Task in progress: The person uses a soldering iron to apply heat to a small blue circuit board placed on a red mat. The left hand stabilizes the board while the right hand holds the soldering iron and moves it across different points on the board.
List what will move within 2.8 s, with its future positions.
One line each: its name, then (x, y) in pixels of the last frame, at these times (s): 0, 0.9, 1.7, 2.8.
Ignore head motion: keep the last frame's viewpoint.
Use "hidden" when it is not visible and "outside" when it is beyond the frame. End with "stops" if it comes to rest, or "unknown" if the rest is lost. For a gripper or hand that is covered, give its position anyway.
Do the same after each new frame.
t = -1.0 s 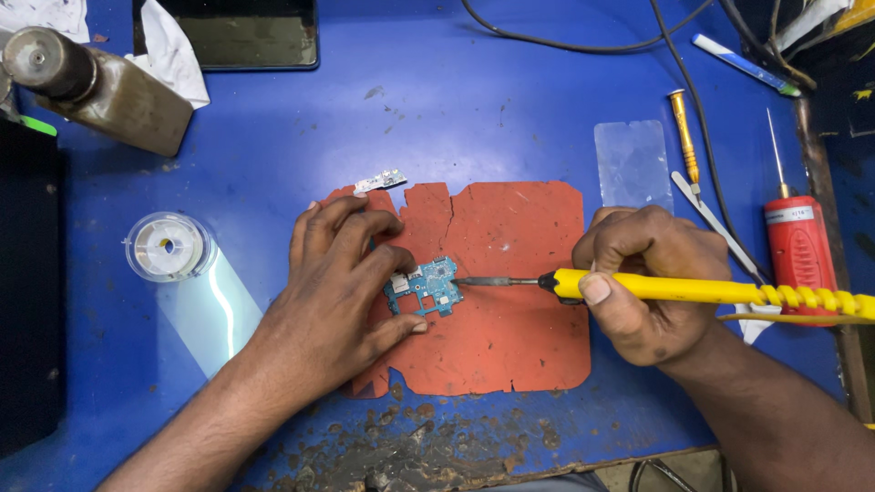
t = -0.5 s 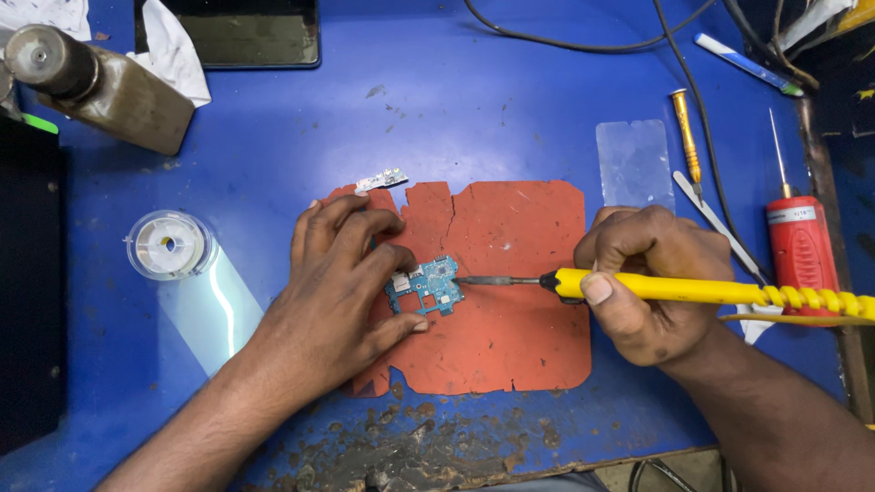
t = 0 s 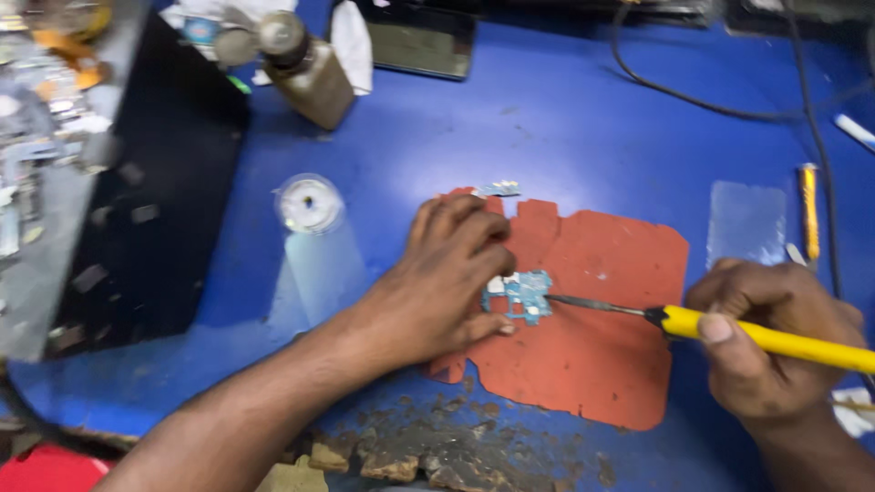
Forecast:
yellow soldering iron: (745, 335) (768, 341) (766, 343) (760, 343)

